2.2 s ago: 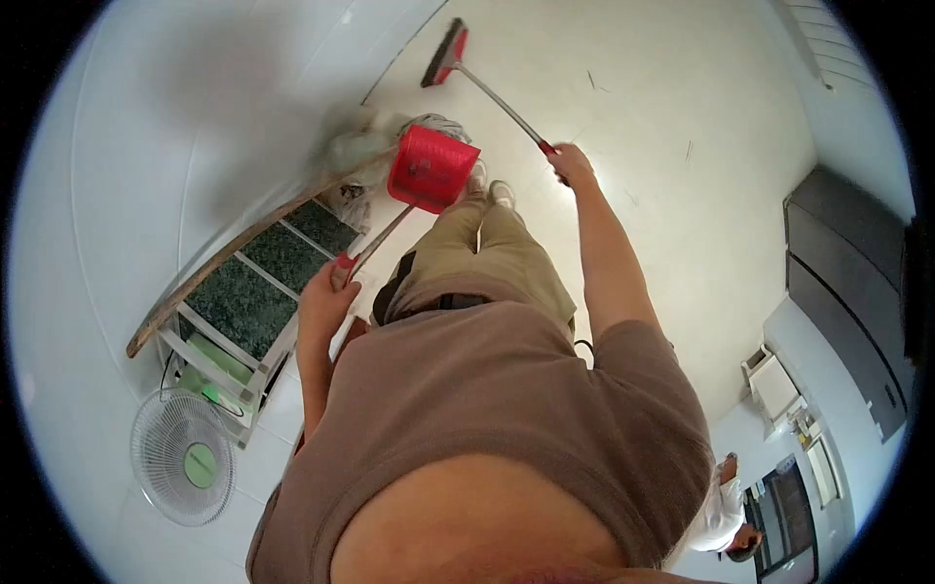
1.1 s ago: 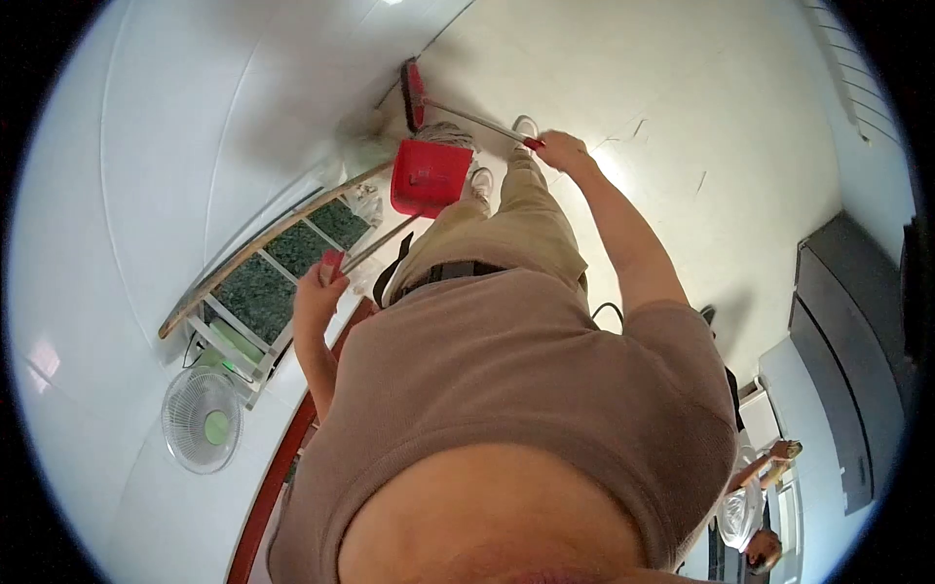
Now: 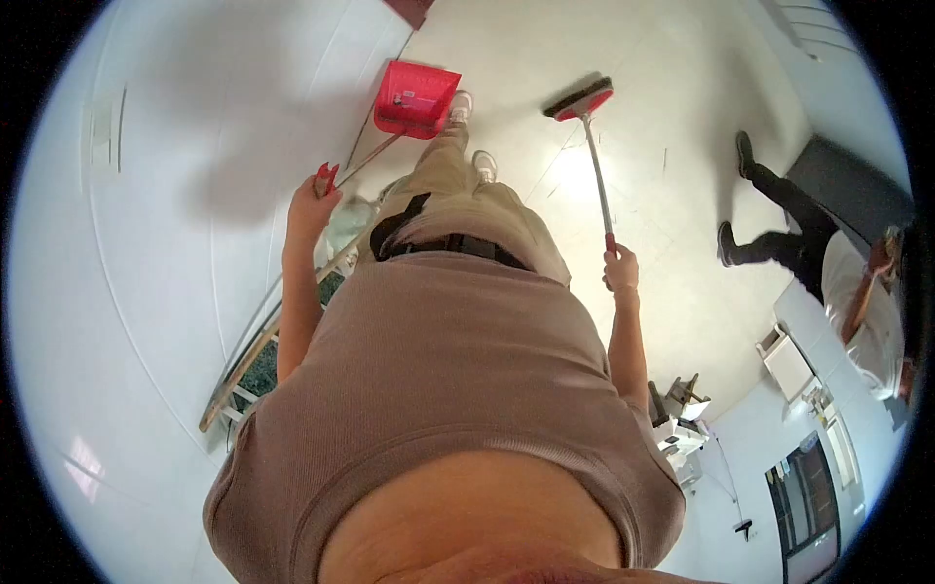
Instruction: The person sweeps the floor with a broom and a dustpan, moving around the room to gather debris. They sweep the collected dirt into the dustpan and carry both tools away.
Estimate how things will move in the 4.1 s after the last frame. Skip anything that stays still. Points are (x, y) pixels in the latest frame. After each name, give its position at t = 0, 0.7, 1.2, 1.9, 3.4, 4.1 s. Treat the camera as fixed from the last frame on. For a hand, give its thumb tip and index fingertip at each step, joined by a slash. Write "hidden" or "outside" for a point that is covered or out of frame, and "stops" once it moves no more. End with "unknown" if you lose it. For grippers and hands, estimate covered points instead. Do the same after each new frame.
red broom with metal handle: (581, 104) (440, 24) (571, 43) outside outside outside
red long-handled dustpan: (415, 101) (379, 105) (397, 85) (442, 65) (435, 13) (417, 15)
left hand: (336, 189)/(329, 185) (315, 150)/(312, 149) (327, 129)/(324, 126) (347, 114)/(339, 119) (355, 46)/(343, 52) (359, 39)/(354, 42)
right hand: (609, 251)/(612, 243) (529, 139)/(532, 133) (602, 199)/(607, 190) (607, 87)/(604, 88) (589, 47)/(590, 67) (611, 108)/(609, 112)

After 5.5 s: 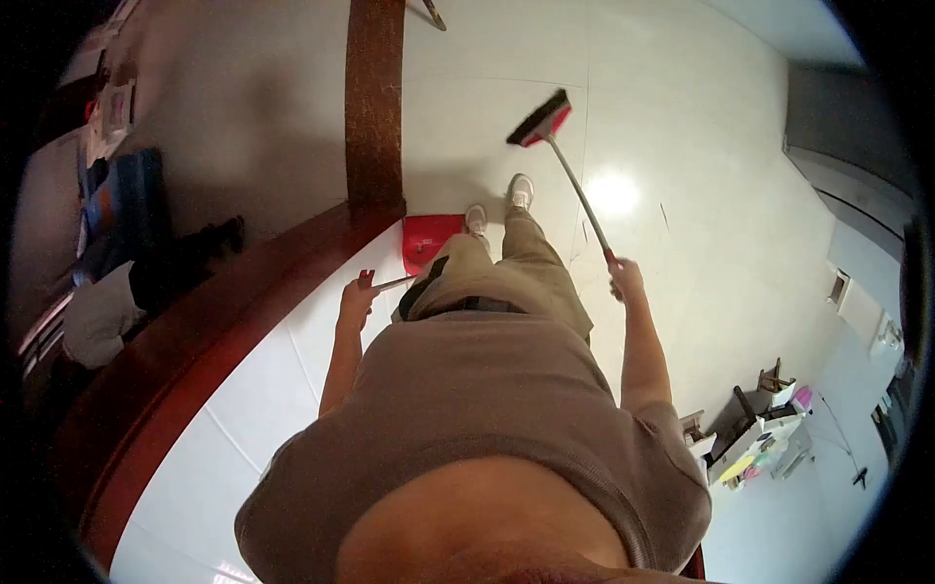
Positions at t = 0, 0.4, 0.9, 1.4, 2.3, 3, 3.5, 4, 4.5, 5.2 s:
red broom with metal handle: (544, 124) (574, 130) outside outside (342, 11) (448, 44) (563, 30) outside (620, 9) (633, 101)
red long-handled dustpan: (428, 241) (444, 178) (389, 82) (387, 87) (355, 112) (332, 119) (341, 110) (435, 33) (532, 20) outside
left hand: (377, 288)/(372, 288) (367, 245)/(360, 244) (331, 161)/(323, 162) (323, 143)/(318, 147) (298, 178)/(296, 181) (275, 159)/(278, 150) (287, 141)/(284, 138) (318, 92)/(312, 94) (400, 19)/(393, 21) outside
right hand: (612, 259)/(609, 264) (614, 291)/(614, 283) (521, 89)/(524, 96) (534, 89)/(539, 95) (436, 75)/(442, 74) (534, 151)/(538, 159) (585, 178)/(590, 180) outside/(576, 0) (638, 132)/(633, 138) (561, 223)/(561, 227)

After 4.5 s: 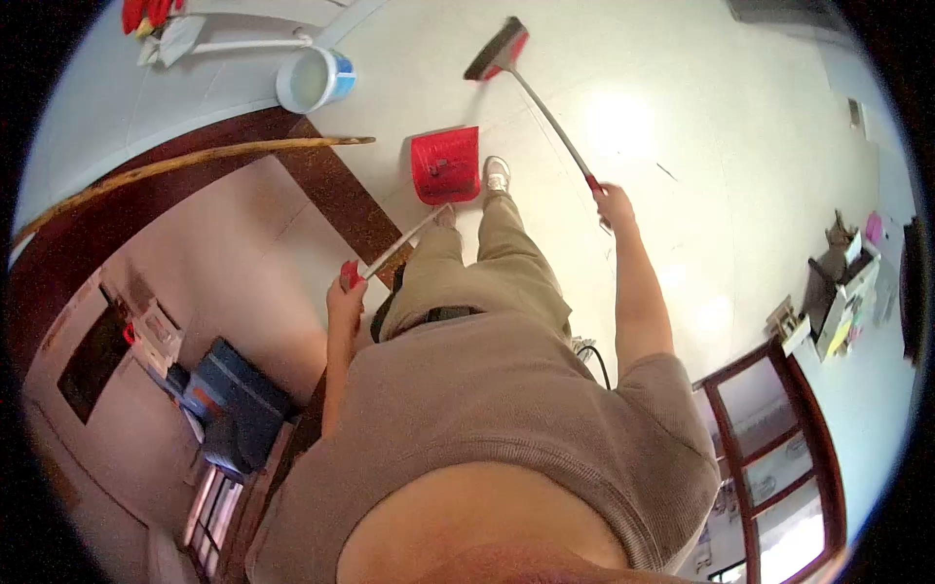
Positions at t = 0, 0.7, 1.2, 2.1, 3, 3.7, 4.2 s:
red broom with metal handle: (501, 54) (577, 159) (443, 130) (544, 188) (625, 255) (576, 353) (644, 302)
red long-handled dustpan: (444, 165) (392, 170) (394, 190) (413, 199) (518, 204) (573, 236) (556, 218)
left hand: (360, 274)/(355, 271) (338, 236)/(332, 227) (332, 249)/(325, 239) (348, 231)/(342, 221) (432, 219)/(421, 211) (497, 218)/(488, 205) (497, 209)/(487, 200)
right hand: (597, 190)/(597, 189) (574, 318)/(577, 313) (532, 258)/(532, 253) (574, 336)/(574, 334) (585, 391)/(584, 395) (549, 365)/(549, 368) (596, 330)/(595, 334)

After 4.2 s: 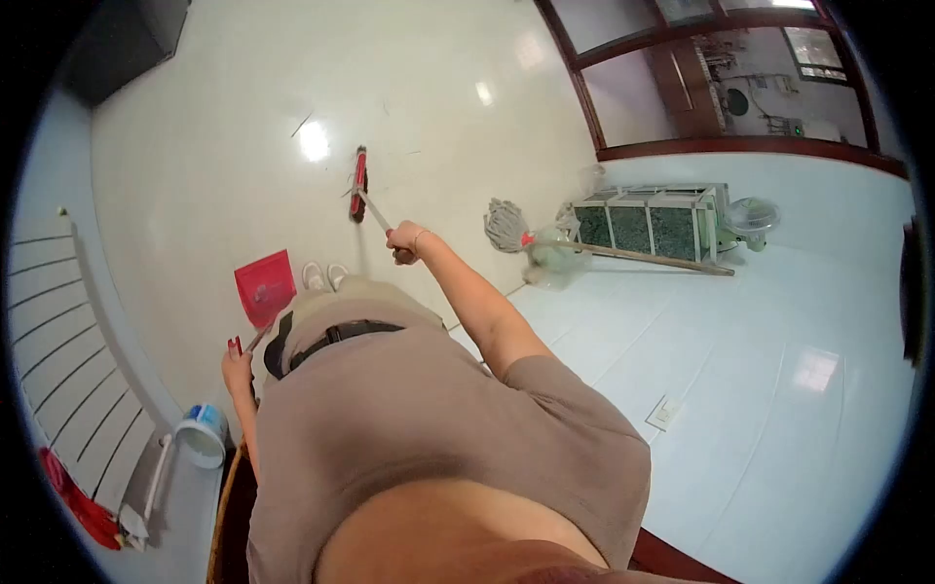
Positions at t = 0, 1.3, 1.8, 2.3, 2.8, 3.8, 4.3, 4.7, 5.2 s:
red broom with metal handle: (359, 187) (422, 136) (473, 117) (474, 99) (387, 105) (504, 38) (447, 38) (446, 56) (540, 90)
red long-handled dustpan: (266, 288) (303, 233) (298, 237) (309, 214) (292, 217) (375, 154) (396, 158) (389, 174) (396, 163)
left hand: (247, 347)/(242, 352) (287, 251)/(271, 257) (278, 265)/(264, 267) (287, 265)/(278, 275) (269, 247)/(263, 259) (377, 223)/(374, 233) (393, 228)/(393, 235) (382, 243)/(381, 250) (395, 220)/(391, 229)
right hand: (389, 244)/(394, 245) (461, 189)/(463, 189) (527, 167)/(525, 166) (479, 128)/(483, 131) (479, 154)/(473, 150) (515, 59)/(517, 59) (511, 82)/(509, 85) (546, 105)/(536, 103) (561, 93)/(566, 92)

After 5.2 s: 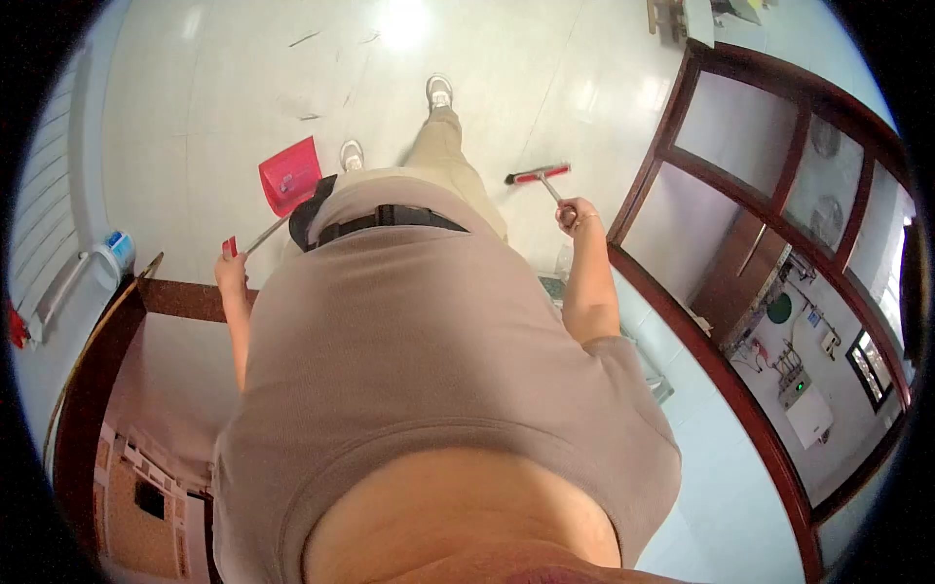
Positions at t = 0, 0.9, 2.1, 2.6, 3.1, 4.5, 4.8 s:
red broom with metal handle: (539, 175) (622, 64) (465, 29) (492, 115) (324, 76) outside outside
red long-handled dustpan: (291, 177) (350, 126) (344, 181) (328, 196) (321, 200) (349, 160) (347, 154)
left hand: (243, 249)/(239, 253) (309, 244)/(304, 252) (337, 264)/(333, 267) (330, 268)/(323, 266) (328, 265)/(322, 261) (349, 224)/(334, 221) (359, 221)/(353, 226)
right hand: (561, 197)/(565, 202) (626, 56)/(629, 57) (581, 148)/(579, 144) (520, 144)/(530, 141) (436, 97)/(445, 94) outside outside

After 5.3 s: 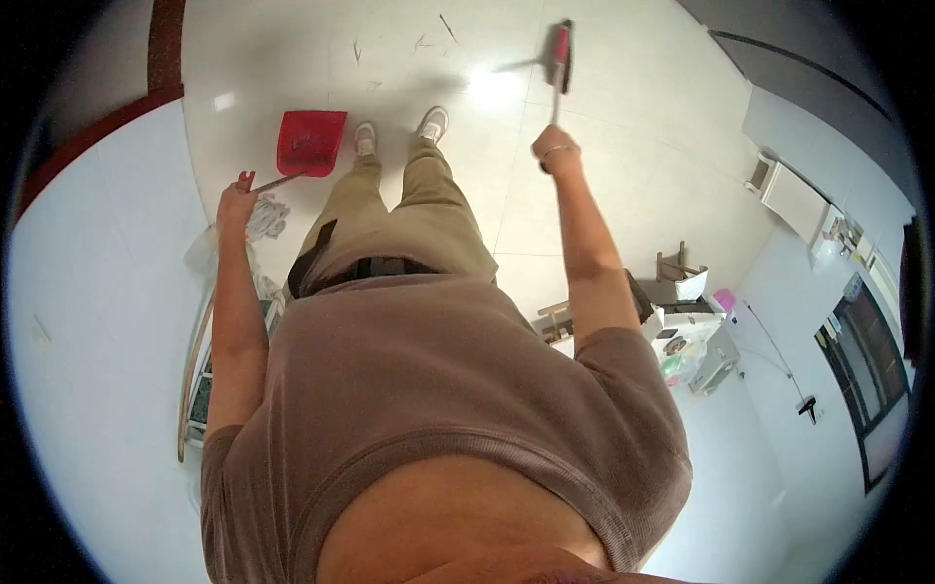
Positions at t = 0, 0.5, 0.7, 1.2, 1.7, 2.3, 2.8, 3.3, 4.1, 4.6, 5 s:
red broom with metal handle: (562, 58) (480, 39) (578, 17) outside (387, 29) outside (310, 69) (245, 45) (276, 96) (199, 169) (284, 107)
red long-handled dustpan: (310, 143) (292, 146) (299, 137) (304, 123) (284, 139) (261, 159) (242, 179) (240, 187) (236, 187) (239, 216) (230, 219)
left hand: (251, 188)/(243, 186) (230, 184)/(226, 181) (236, 189)/(232, 182) (248, 184)/(244, 180) (235, 186)/(236, 182) (239, 216)/(237, 211) (232, 229)/(232, 224) (237, 240)/(237, 233) (236, 248)/(237, 241) (238, 297)/(235, 290) (218, 286)/(214, 278)
right hand: (544, 139)/(546, 144) (551, 208)/(561, 187) (613, 161)/(617, 156) (585, 55)/(588, 61) (520, 139)/(519, 134) (427, 4)/(437, 4) (472, 100)/(479, 95) (358, 32)/(362, 27) (459, 85)/(440, 71) (291, 144)/(296, 142) (427, 156)/(432, 150)

